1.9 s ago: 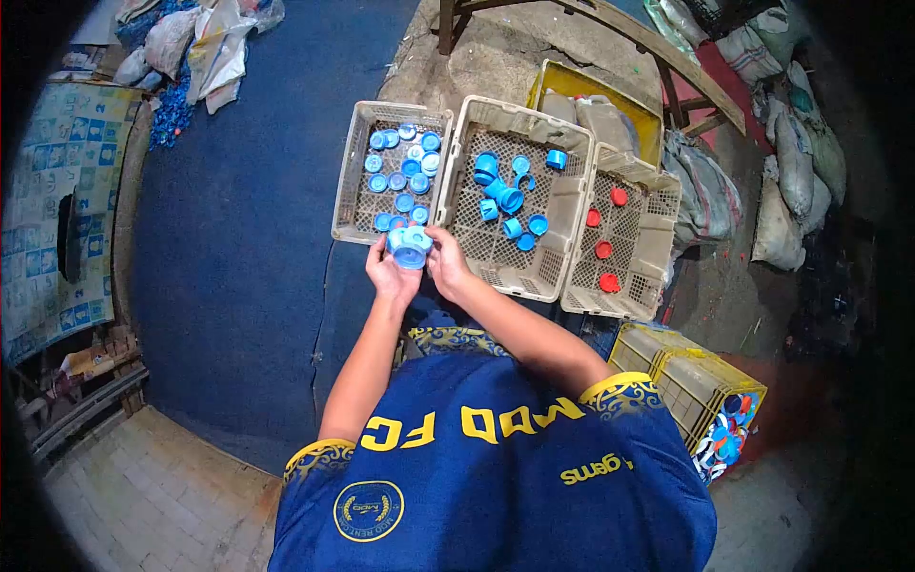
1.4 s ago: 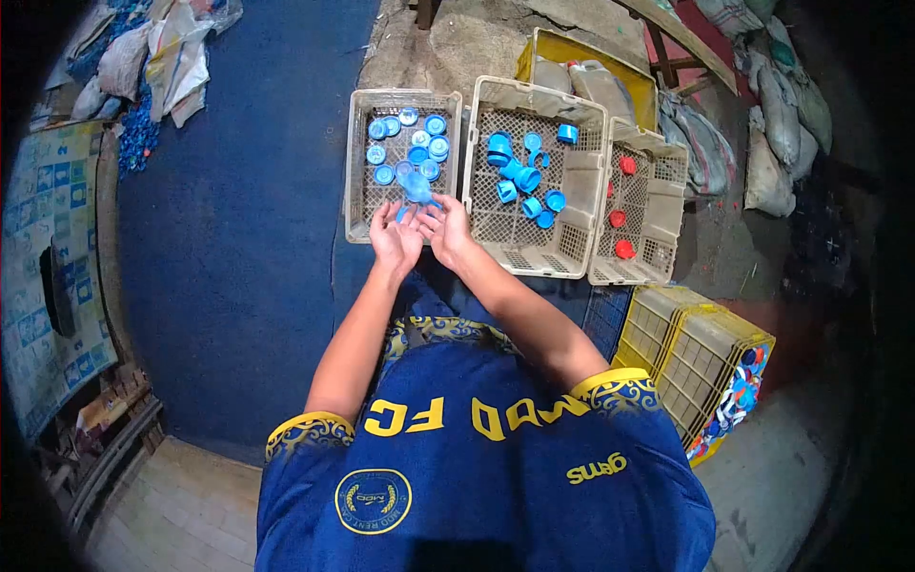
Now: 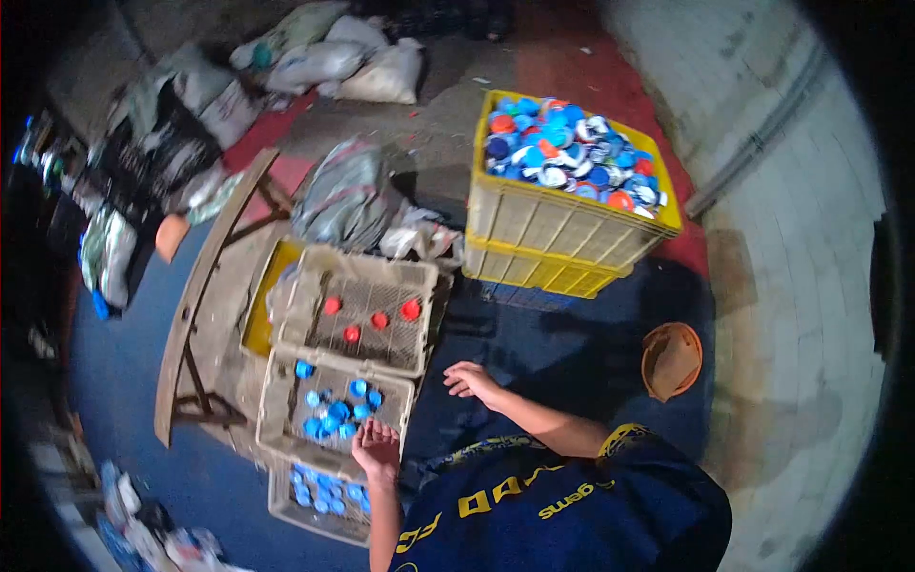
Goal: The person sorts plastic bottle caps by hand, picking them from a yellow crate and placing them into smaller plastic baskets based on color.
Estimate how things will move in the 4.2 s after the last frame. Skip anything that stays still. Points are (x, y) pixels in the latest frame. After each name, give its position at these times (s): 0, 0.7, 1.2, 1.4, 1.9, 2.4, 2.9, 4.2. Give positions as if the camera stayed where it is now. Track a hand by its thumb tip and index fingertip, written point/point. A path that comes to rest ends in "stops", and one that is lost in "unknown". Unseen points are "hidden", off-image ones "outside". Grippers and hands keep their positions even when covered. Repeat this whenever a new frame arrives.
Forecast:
light blue labelled cap: hidden hidden hidden hidden (643, 190) (603, 167) (583, 168) (595, 141)
light blue labelled cap: hidden hidden hidden hidden hidden hidden (645, 144) (614, 144)
left hand: (358, 427)/(369, 420) (495, 270)/(507, 270) (529, 202)/(539, 211) (556, 191)/(564, 205) (576, 181)/(586, 195) (596, 157)/(598, 162) (586, 165)/(585, 162) (583, 126)/(587, 128)
right hand: (452, 368)/(446, 371) (571, 288)/(565, 288) (636, 207)/(639, 205) (649, 182)/(655, 177) (651, 179)/(651, 171) (611, 166)/(604, 155) (642, 140)/(642, 135) (623, 147)/(616, 136)

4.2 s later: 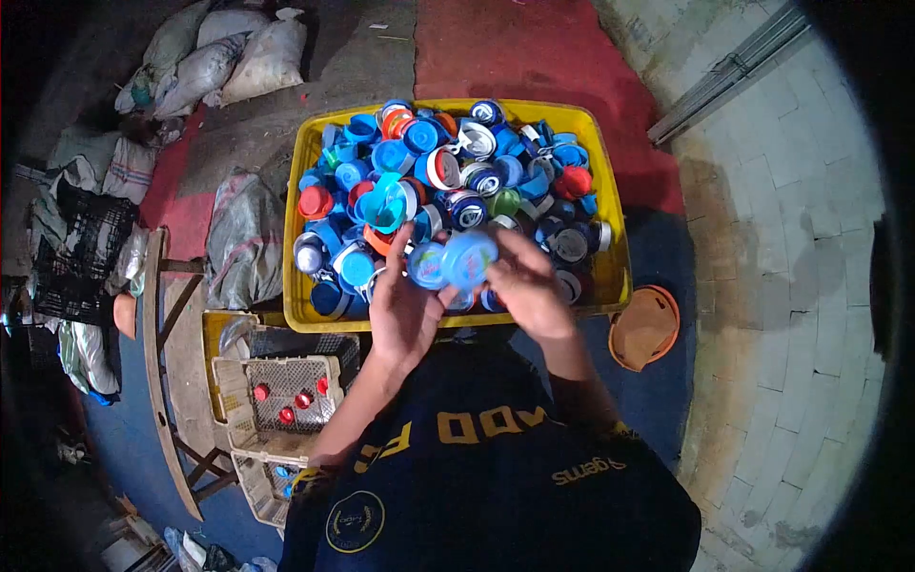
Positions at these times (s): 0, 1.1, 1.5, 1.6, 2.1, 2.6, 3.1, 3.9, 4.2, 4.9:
light blue labelled cap: (427, 266) (399, 294) (427, 286) (433, 282) (445, 260) (373, 337) (330, 506) outside outside outside
light blue labelled cap: (469, 260) (398, 334) (425, 327) (430, 324) (448, 303) (401, 366) (353, 513) outside outside outside
light blue labelled cap: hidden (566, 206) (562, 208) (564, 206) (485, 270) (421, 327) (349, 480) (344, 571) (322, 569) (311, 569)
left hand: (390, 255)/(415, 223) (366, 322)/(372, 272) (398, 311)/(405, 259) (407, 307)/(411, 255) (430, 282)/(423, 228) (368, 366)/(345, 313) (335, 525)/(308, 493) outside outside outside
right hand: (487, 266)/(477, 229) (568, 213)/(568, 201) (568, 206)/(568, 197) (570, 208)/(573, 199) (499, 260)/(487, 236) (445, 307)/(408, 286) (349, 477)/(323, 458) outside/(331, 565) (315, 571)/(314, 565) (305, 569)/(310, 561)

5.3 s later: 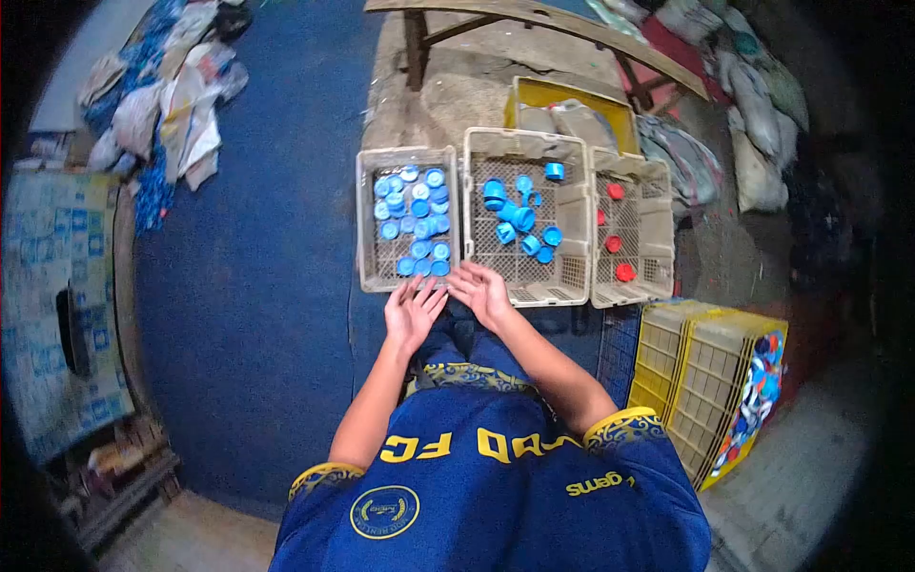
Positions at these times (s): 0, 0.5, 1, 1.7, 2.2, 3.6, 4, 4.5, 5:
left hand: (403, 282)/(422, 273) (464, 282)/(480, 281) (623, 342)/(628, 351) (712, 371)/(709, 378) (764, 366)/(759, 370) (767, 360)/(765, 368) (774, 365)/(769, 373) (777, 366)/(774, 366) (778, 362)/(776, 362)
right hand: (475, 264)/(459, 261) (569, 342)/(561, 332) (643, 428)/(640, 421) (753, 403)/(759, 404) (759, 379)/(768, 383) (780, 384)/(781, 382) (779, 392)/(778, 385) (775, 381)/(775, 378) (774, 377)/(780, 375)

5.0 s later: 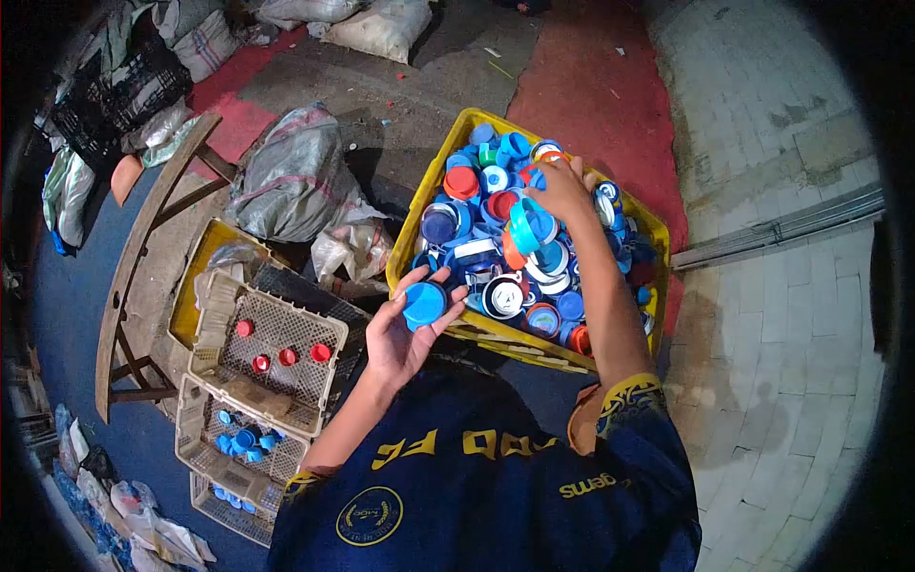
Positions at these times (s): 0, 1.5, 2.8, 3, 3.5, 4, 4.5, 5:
bright blue round cap: (422, 313) (418, 310) (409, 295) (404, 300) (352, 341) (307, 491) (276, 520) (236, 492)
bright blue cap with tab: (423, 302) (420, 300) (407, 285) (403, 289) (348, 366) (316, 507) (268, 523) (235, 496)
tall bright blue cap: (538, 180) (541, 188) (490, 265) (443, 291) (388, 371) (325, 488) (276, 509) (233, 485)
left hand: (402, 295)/(427, 268) (398, 287)/(431, 270) (380, 271)/(418, 254) (362, 272)/(400, 258) (314, 361)/(328, 336) (305, 520)/(281, 490) (260, 535)/(250, 514) (221, 504)/(223, 484)
right hand: (529, 190)/(538, 165) (534, 201)/(544, 176) (509, 277)/(516, 246) (441, 307)/(461, 259) (411, 356)/(386, 325) (321, 472)/(304, 472) (265, 501)/(262, 502) (227, 484)/(230, 480)

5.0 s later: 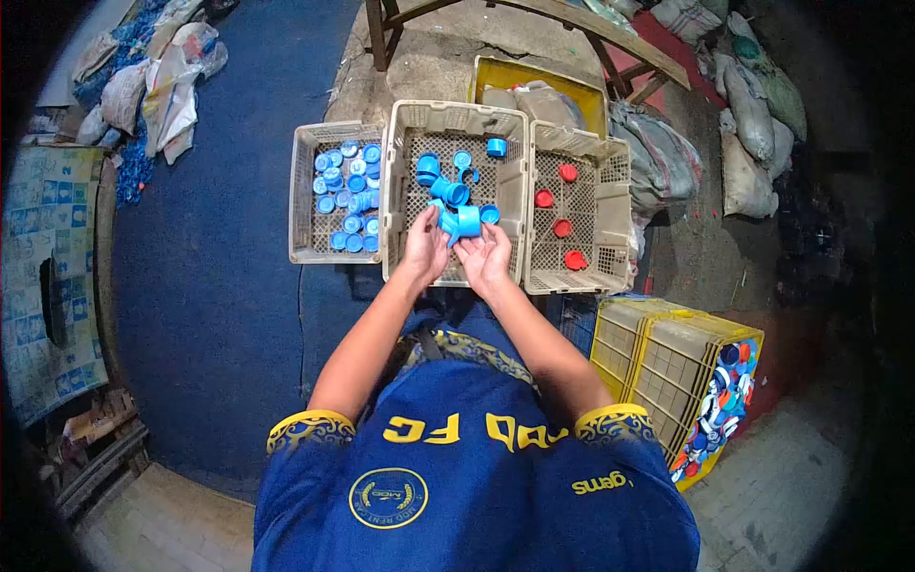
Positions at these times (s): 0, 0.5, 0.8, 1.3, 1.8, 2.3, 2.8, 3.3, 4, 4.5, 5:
tall bright blue cap: (469, 220) (481, 203) (481, 203) hidden hidden hidden hidden hidden hidden hidden hidden
wide blue cap: hidden hidden hidden hidden hidden (722, 475) (703, 457) (724, 476) (729, 459) (719, 458) (720, 456)
left hand: (428, 205)/(448, 199) (404, 218)/(421, 216) (396, 234)/(415, 232) (448, 240)/(462, 247) (541, 273)/(545, 277) (675, 375)/(675, 384) (697, 412)/(691, 418) (727, 426)/(717, 429) (730, 450)/(719, 447) (720, 447)/(715, 443) (718, 445)/(716, 439)
right hand: (489, 220)/(471, 214) (489, 226)/(471, 227) (508, 246)/(491, 245) (557, 310)/(546, 304) (592, 359)/(590, 354) (696, 467)/(698, 466) (698, 451)/(703, 456) (713, 472)/(707, 473) (716, 468)/(710, 464) (672, 478)/(682, 475) (671, 486)/(679, 487)

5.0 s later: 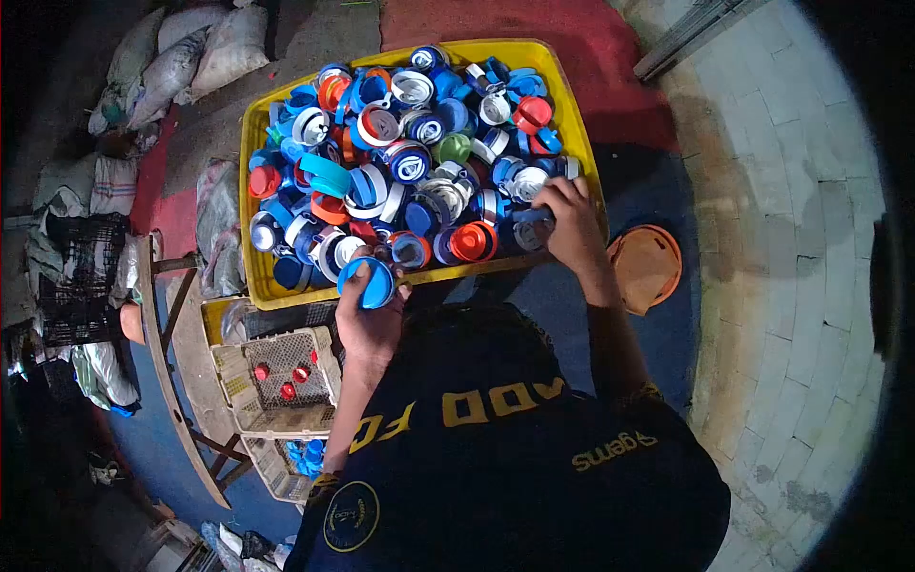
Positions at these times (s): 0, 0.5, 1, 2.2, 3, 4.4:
wide blue cap: (367, 283) (358, 276) (349, 280) (340, 282) (322, 267) (230, 303)
navy and white lid: (533, 229) (561, 185) (557, 171) (557, 171) (557, 171) hidden
tall bright blue cap: hidden hidden hidden (499, 207) (349, 302) (264, 333)
left hand: (361, 269)/(366, 249) (351, 263)/(361, 247) (348, 268)/(358, 248) (344, 266)/(354, 253) (293, 273)/(329, 234) (237, 313)/(254, 270)
right hand: (541, 220)/(540, 207) (562, 178)/(571, 154) (491, 208)/(497, 195) (502, 229)/(505, 196) (370, 329)/(351, 275) (351, 162)/(357, 117)

